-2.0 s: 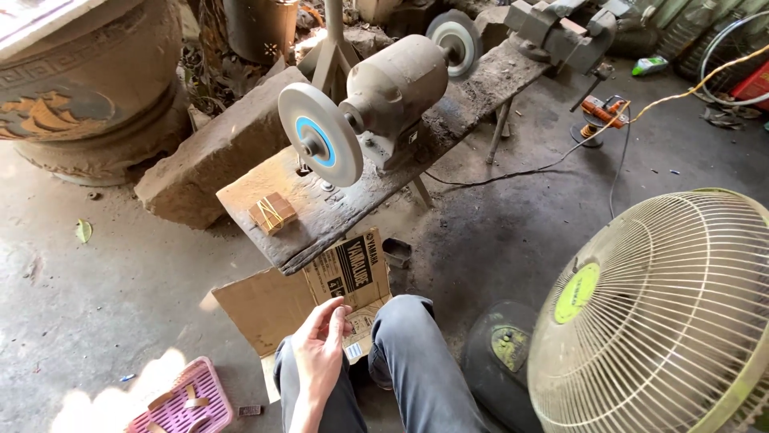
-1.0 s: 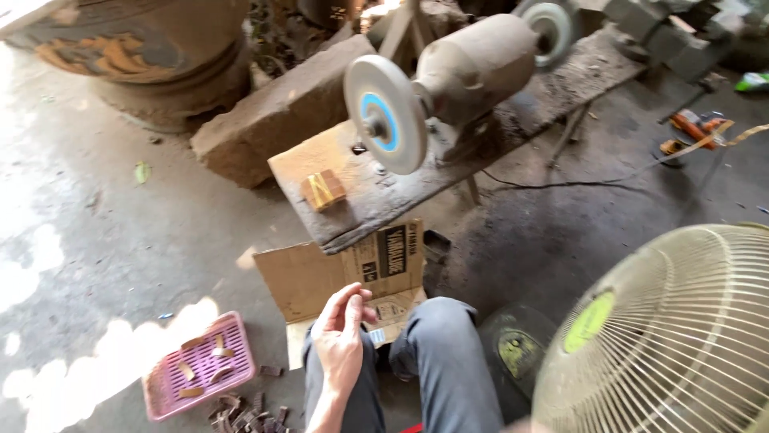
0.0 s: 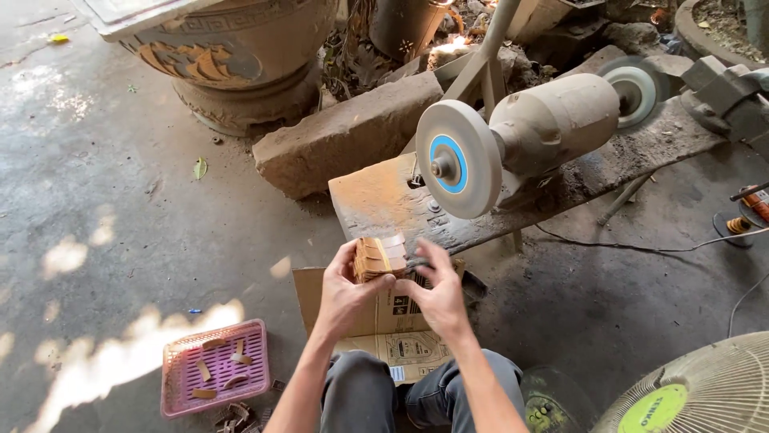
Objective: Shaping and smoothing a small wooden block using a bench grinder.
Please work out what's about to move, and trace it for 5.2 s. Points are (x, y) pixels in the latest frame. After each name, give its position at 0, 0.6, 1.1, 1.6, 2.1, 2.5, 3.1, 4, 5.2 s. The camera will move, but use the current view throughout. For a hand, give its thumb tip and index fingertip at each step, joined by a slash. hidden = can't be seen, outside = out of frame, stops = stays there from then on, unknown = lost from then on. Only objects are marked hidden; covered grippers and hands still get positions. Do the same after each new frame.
rubber-banded bundle of wooden pieces: (380, 257) (386, 263) (377, 278) (385, 308) (367, 297) (355, 281) (374, 215) stops
small handful of wooden pieces: hidden hidden hidden hidden hidden (425, 283) (464, 317) (430, 297) (444, 246)
left hand: (398, 282)/(372, 238) (401, 295)/(391, 247) (395, 293)/(392, 265) (373, 287)/(380, 290) (342, 272)/(371, 273) (354, 263)/(361, 263) (404, 262)/(392, 217) (431, 278)/(437, 262) (454, 243)/(457, 233)
right hand: (385, 284)/(408, 242) (385, 290)/(388, 240) (378, 271)/(386, 248) (366, 246)/(389, 274) (359, 223)/(379, 248) (444, 223)/(429, 267) (460, 277)/(461, 304) (442, 292)/(445, 282) (453, 231)/(454, 228)

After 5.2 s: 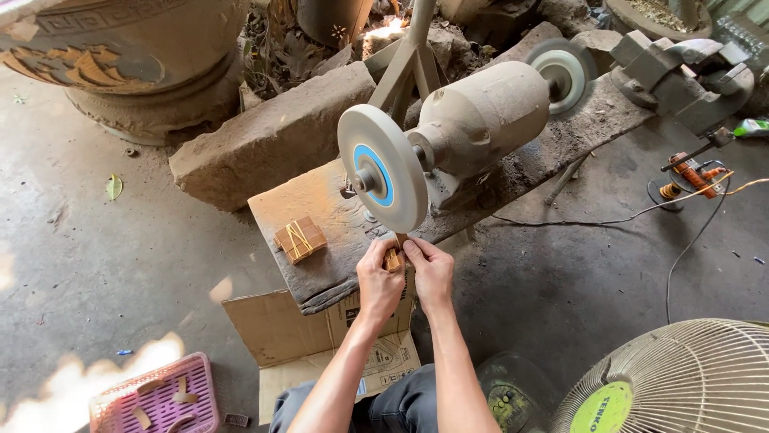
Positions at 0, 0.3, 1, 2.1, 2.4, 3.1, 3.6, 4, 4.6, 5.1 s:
small handful of wooden pieces: (392, 259) (389, 261) (390, 260) (396, 259) (393, 259) (384, 265) (367, 259) (375, 247) (356, 257) (378, 247)
thin curved wooden piece: (401, 239) (398, 240) (399, 239) (405, 240) (402, 238) (390, 244) (393, 240) (401, 237) (376, 235) (403, 239)
left hand: (401, 253)/(403, 243) (400, 255)/(403, 243) (397, 256)/(402, 241) (404, 256)/(409, 240) (401, 255)/(406, 238) (387, 266)/(390, 251) (388, 254)/(385, 248) (392, 237)/(394, 235) (368, 247)/(366, 240) (402, 241)/(397, 239)
right hand: (400, 241)/(401, 236) (399, 241)/(400, 235) (400, 239)/(400, 234) (406, 238)/(408, 234) (403, 237)/(405, 233) (389, 251)/(390, 248) (396, 243)/(396, 242) (407, 235)/(407, 234) (378, 238)/(379, 242) (412, 240)/(408, 224)

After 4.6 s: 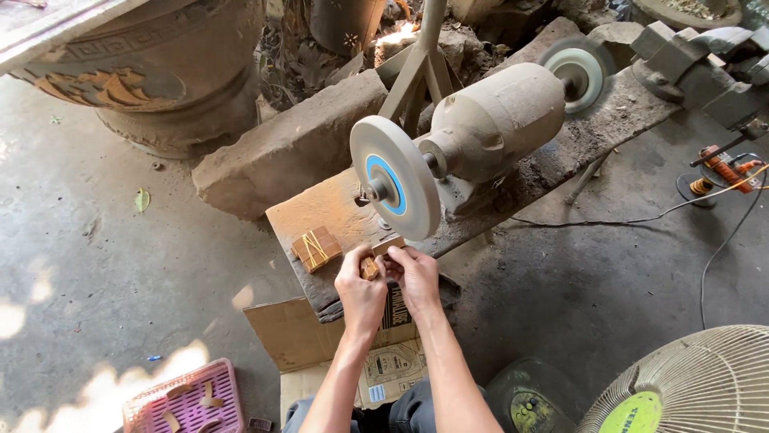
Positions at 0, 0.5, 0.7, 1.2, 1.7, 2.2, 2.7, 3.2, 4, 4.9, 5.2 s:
small handful of wooden pieces: (369, 268) (391, 257) (384, 260) (385, 258) (382, 261) (378, 271) (394, 257) (366, 267) (382, 260) (381, 267) (381, 279)
thin curved wooden piece: (388, 245) (415, 249) (406, 247) (406, 247) (401, 250) (405, 254) (421, 246) (389, 248) (403, 244) (406, 248) (405, 289)
left hand: (381, 257)/(378, 251) (414, 251)/(409, 249) (405, 254)/(399, 249) (404, 250)/(398, 247) (400, 255)/(395, 252) (400, 266)/(392, 256) (411, 247)/(409, 247) (383, 259)/(373, 246) (404, 247)/(398, 248) (404, 262)/(397, 259) (389, 257)/(390, 258)
right hand: (390, 248)/(391, 252) (424, 250)/(420, 233) (416, 256)/(411, 239) (412, 257)/(409, 236) (410, 260)/(406, 245) (408, 260)/(407, 254) (429, 246)/(432, 240) (397, 250)/(397, 247) (411, 248)/(409, 236) (412, 256)/(407, 248) (428, 256)/(433, 257)

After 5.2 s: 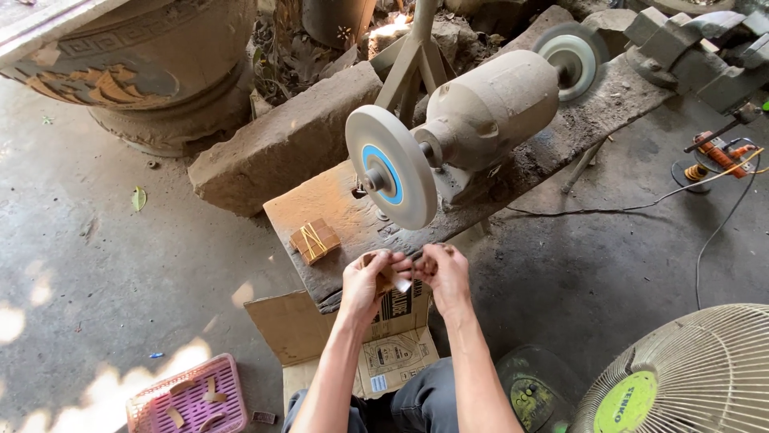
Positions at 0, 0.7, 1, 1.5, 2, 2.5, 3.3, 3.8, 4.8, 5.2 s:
small handful of wooden pieces: (377, 271) (389, 264) (401, 266) (399, 261) (399, 258) (399, 260) (404, 257) (401, 257) (387, 260) (376, 257)
thin curved wooden piece: (401, 280) (413, 248) (421, 245) (435, 247) stops
left hand: (384, 248)/(386, 249) (405, 259)/(404, 253) (424, 266)/(417, 252) (414, 257)/(413, 250) (410, 254)/(412, 250) (410, 255)/(411, 251) (412, 256)/(416, 249) (411, 254)/(413, 247) (400, 257)/(393, 244) (388, 247)/(390, 244)
right hand: (423, 247)/(428, 248) (411, 253)/(416, 253) (413, 251)/(424, 243) (417, 243)/(416, 237) (411, 239)/(408, 239) (408, 239)/(406, 238) (415, 238)/(412, 239) (411, 237)/(408, 239) (408, 246)/(411, 249) (406, 238)/(408, 239)

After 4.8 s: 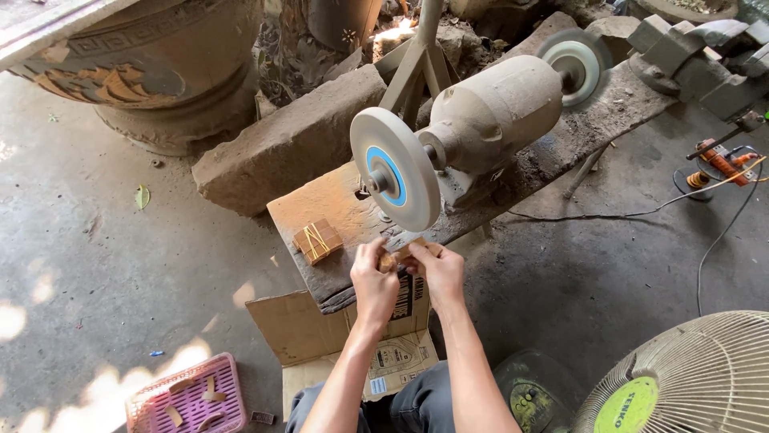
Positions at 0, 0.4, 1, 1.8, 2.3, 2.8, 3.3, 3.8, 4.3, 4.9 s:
small handful of wooden pieces: (387, 261) (376, 258) (385, 254) (385, 254) (388, 252) (379, 259) (378, 269) (384, 252) (366, 259) (386, 248)
thin curved wooden piece: (434, 249) (431, 247) (439, 246) (434, 249) (433, 245) (428, 251) (421, 256) (440, 249) (419, 245) (434, 242)
thin curved wooden piece: (405, 250) (398, 240) (406, 239) (409, 244) (410, 241) (400, 241) (399, 250) (412, 238) (391, 237) (407, 235)
left hand: (400, 258)/(394, 245) (389, 249)/(390, 245) (402, 242)/(402, 242) (406, 246)/(401, 246) (406, 241)/(402, 240) (396, 252)/(391, 249) (403, 267)/(389, 255) (400, 241)/(398, 240) (383, 245)/(378, 240) (407, 239)/(402, 241)
right hand: (408, 248)/(411, 250) (406, 240)/(409, 241) (418, 234)/(416, 240) (412, 246)/(410, 236) (407, 238)/(406, 236) (404, 250)/(404, 236) (402, 255)/(400, 250) (416, 247)/(417, 243) (395, 236)/(399, 244) (413, 241)/(409, 238)

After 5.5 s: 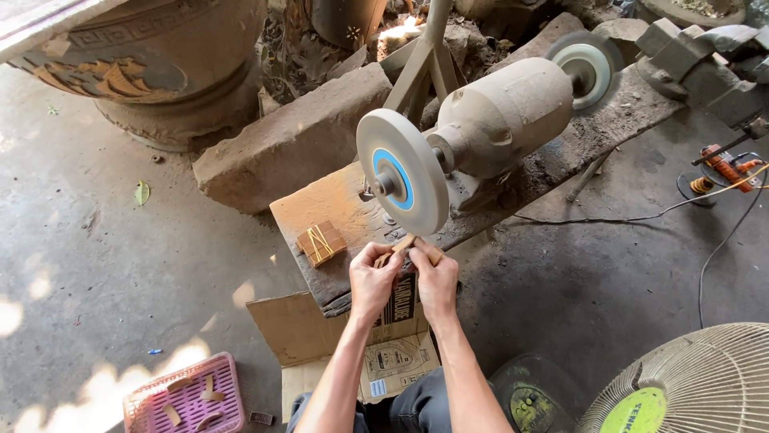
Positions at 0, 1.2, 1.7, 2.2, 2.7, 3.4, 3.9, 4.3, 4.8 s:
small handful of wooden pieces: (381, 260) (389, 270) (396, 283) (401, 264) stops
thin curved wooden piece: (404, 243) (427, 253) (423, 265) (446, 255) (442, 253) stops
left hand: (404, 251)/(397, 247) (409, 260)/(404, 260) (394, 255)/(397, 248) (425, 266)/(419, 255) (424, 256)/(421, 253) (415, 255)/(414, 252) (421, 254)/(421, 250) stops
right hand: (409, 250)/(408, 236) (422, 252)/(428, 253) (401, 269)/(406, 269) (420, 250)/(426, 248) (419, 242)/(418, 241) stops

